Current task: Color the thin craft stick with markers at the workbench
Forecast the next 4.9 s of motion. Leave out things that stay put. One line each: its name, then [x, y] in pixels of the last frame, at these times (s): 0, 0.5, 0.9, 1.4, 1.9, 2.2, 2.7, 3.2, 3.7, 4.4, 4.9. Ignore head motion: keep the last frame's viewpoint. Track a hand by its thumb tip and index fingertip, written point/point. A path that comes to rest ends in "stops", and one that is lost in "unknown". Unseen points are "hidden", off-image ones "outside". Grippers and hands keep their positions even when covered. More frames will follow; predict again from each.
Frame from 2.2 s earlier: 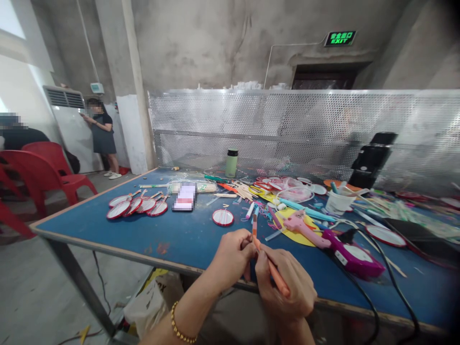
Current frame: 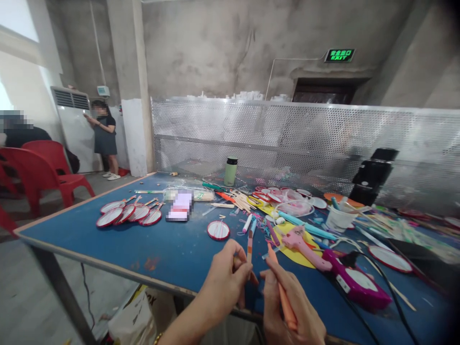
orange marker: [281, 286] [301, 300] [300, 277] [301, 281] [295, 291] [291, 290] [289, 289] [290, 289] [292, 291] [288, 292] [287, 290]
left hand: [256, 262]/[246, 262] [259, 263]/[249, 260] [258, 256]/[252, 265] [259, 265]/[260, 274] [257, 266]/[258, 280] stops
right hand: [268, 273]/[266, 264] [290, 281]/[285, 268] [284, 261]/[282, 253] [284, 262]/[280, 259] [277, 273]/[272, 269] [274, 271]/[267, 269] [272, 268]/[265, 268] [274, 268]/[267, 267] [277, 270]/[271, 272] [273, 272]/[266, 273] [274, 273]/[266, 273]

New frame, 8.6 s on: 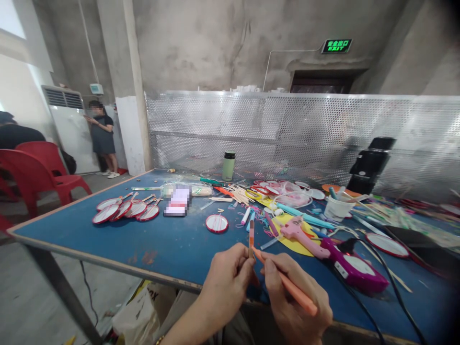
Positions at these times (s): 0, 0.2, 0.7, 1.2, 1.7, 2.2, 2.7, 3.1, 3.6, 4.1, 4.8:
orange marker: [283, 279] [282, 278] [284, 279] [286, 279] [287, 279] [286, 279] [283, 279] [281, 277] [282, 277] [278, 270] [276, 272]
thin wooden craft stick: [251, 248] [251, 248] [252, 248] [251, 248] [251, 248] [251, 248] [250, 248] [250, 248] [250, 248] [244, 242] [238, 246]
left hand: [253, 258]/[255, 272] [254, 257]/[255, 273] [253, 258]/[254, 273] [255, 257]/[255, 273] [254, 256]/[254, 273] [254, 256]/[254, 272] [253, 255]/[253, 272] [254, 256]/[255, 272] [254, 257]/[253, 271] [251, 249]/[251, 262] [246, 253]/[245, 267]
right hand: [268, 261]/[263, 263] [268, 260]/[262, 262] [270, 261]/[264, 262] [272, 261]/[265, 262] [272, 260]/[266, 262] [272, 260]/[265, 262] [269, 261]/[263, 263] [269, 260]/[262, 262] [268, 258]/[261, 260] [265, 252]/[260, 254] [261, 255]/[254, 253]

